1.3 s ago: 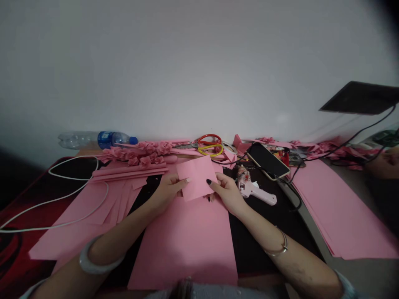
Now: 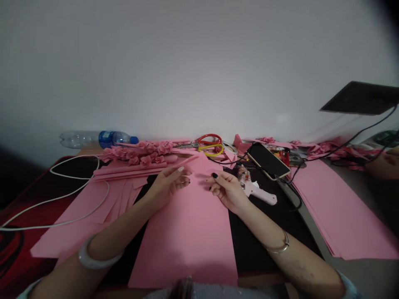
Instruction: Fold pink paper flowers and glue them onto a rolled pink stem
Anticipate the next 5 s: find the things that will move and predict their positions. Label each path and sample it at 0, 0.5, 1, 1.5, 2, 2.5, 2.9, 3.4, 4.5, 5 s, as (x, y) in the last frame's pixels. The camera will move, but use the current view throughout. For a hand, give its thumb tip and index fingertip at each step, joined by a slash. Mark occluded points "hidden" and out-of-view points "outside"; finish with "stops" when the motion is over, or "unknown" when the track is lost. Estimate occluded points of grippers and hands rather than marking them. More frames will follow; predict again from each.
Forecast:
small pink origami paper: (200, 167) (199, 170) (204, 177) (198, 180) (201, 173) (200, 167) (196, 172) (198, 183) (203, 185) (203, 183)
left hand: (183, 170)/(184, 172) (184, 172)/(184, 170) (191, 182)/(198, 177) (191, 178)/(192, 172) (181, 175)/(185, 172) (184, 170)/(186, 173) (182, 171)/(183, 192) (191, 180)/(186, 196) (198, 185)/(198, 204) (200, 186)/(200, 198)
right hand: (214, 176)/(212, 176) (210, 179)/(209, 181) (212, 175)/(209, 177) (205, 184)/(208, 189) (220, 177)/(220, 176) (212, 178)/(209, 181) (207, 183)/(204, 190) (204, 187)/(206, 192) (211, 184)/(211, 202) (209, 184)/(209, 201)

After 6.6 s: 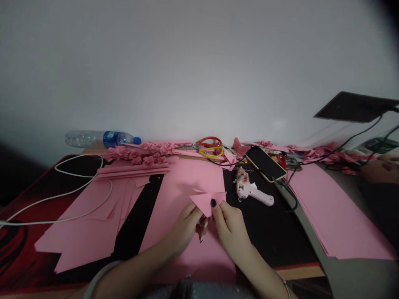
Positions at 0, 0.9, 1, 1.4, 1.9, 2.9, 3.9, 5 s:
left hand: (206, 203)/(206, 219) (206, 202)/(206, 217) (205, 203)/(205, 220) (202, 200)/(203, 218) (204, 202)/(205, 218) (202, 201)/(205, 210) (203, 199)/(199, 210) (201, 203)/(201, 205)
right hand: (213, 204)/(213, 220) (211, 203)/(208, 216) (211, 205)/(208, 219) (208, 206)/(208, 220) (209, 207)/(207, 219) (210, 208)/(211, 224) (218, 199)/(217, 212) (211, 204)/(209, 209)

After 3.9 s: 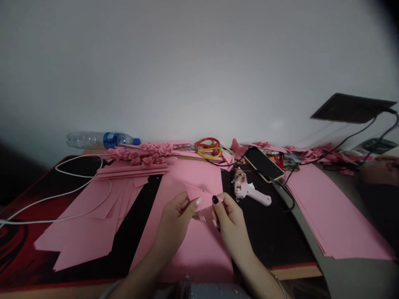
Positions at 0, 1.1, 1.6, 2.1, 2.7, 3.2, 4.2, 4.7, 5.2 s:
small pink origami paper: (203, 201) (203, 200) (207, 204) (201, 209) (199, 211) (196, 210) (198, 211) (199, 215) (200, 209)
left hand: (201, 198)/(197, 209) (198, 202)/(198, 204) (201, 205)/(200, 203) (197, 200)/(198, 201) (197, 201)/(197, 206) (196, 200)/(201, 200) (198, 201)/(201, 213) (202, 203)/(197, 216) (202, 205)/(199, 219)
right hand: (215, 198)/(215, 211) (209, 202)/(206, 208) (210, 202)/(213, 211) (202, 208)/(199, 209) (199, 211)/(196, 213) (200, 210)/(199, 208) (197, 215)/(197, 224) (204, 205)/(205, 222) (208, 203)/(210, 217)

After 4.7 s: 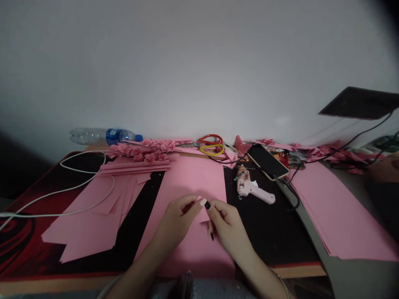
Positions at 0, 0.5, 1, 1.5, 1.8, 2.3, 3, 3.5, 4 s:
small pink origami paper: (201, 212) (202, 206) (200, 205) (200, 198) (201, 189) (199, 192) (200, 192) (201, 197) (204, 207)
left hand: (204, 200)/(199, 213) (204, 202)/(201, 216) (204, 206)/(201, 215) (202, 198)/(200, 202) (203, 194)/(201, 195) (203, 198)/(202, 202) (201, 195)/(200, 200) (203, 200)/(202, 206) (205, 198)/(205, 210)
right hand: (206, 203)/(207, 219) (210, 200)/(212, 214) (208, 201)/(213, 216) (208, 197)/(209, 205) (207, 189)/(209, 197) (209, 191)/(210, 199) (210, 190)/(212, 201) (205, 194)/(208, 201) (204, 195)/(209, 203)

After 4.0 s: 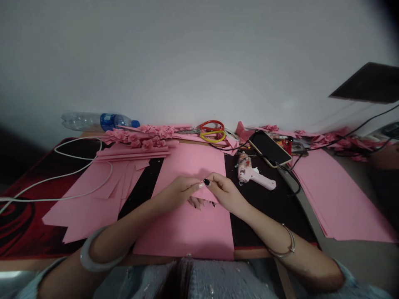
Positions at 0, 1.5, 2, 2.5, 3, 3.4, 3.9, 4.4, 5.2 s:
small pink origami paper: (204, 193) (202, 172) (200, 185) (203, 196) (202, 193) (203, 196) (200, 176) (199, 178) (203, 186)
left hand: (205, 184)/(205, 195) (195, 170)/(193, 181) (201, 189)/(195, 195) (207, 197)/(209, 199) (207, 198)/(208, 198) (207, 195)/(205, 199) (200, 171)/(197, 178) (203, 178)/(201, 170) (205, 191)/(204, 177)
right hand: (205, 181)/(209, 189) (212, 172)/(216, 182) (203, 186)/(207, 188) (205, 186)/(213, 196) (205, 184)/(212, 193) (204, 184)/(212, 193) (210, 176)/(210, 187) (204, 186)/(203, 178) (205, 180)/(213, 186)

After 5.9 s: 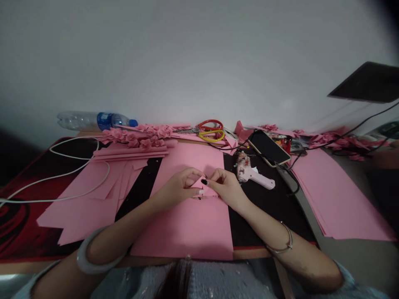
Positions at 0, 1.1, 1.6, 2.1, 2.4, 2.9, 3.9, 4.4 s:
left hand: (205, 192)/(203, 179) (204, 190)/(205, 191) (202, 190)/(209, 183) (200, 185)/(204, 169) (201, 187)/(205, 171) (199, 179)/(198, 171) (200, 178)/(196, 182) (197, 174)/(193, 180)
right hand: (202, 180)/(214, 184) (203, 180)/(211, 185) (202, 180)/(211, 185) (203, 181)/(207, 184) (203, 182)/(209, 187) (203, 181)/(210, 187) (200, 184)/(207, 189) (200, 185)/(204, 191)

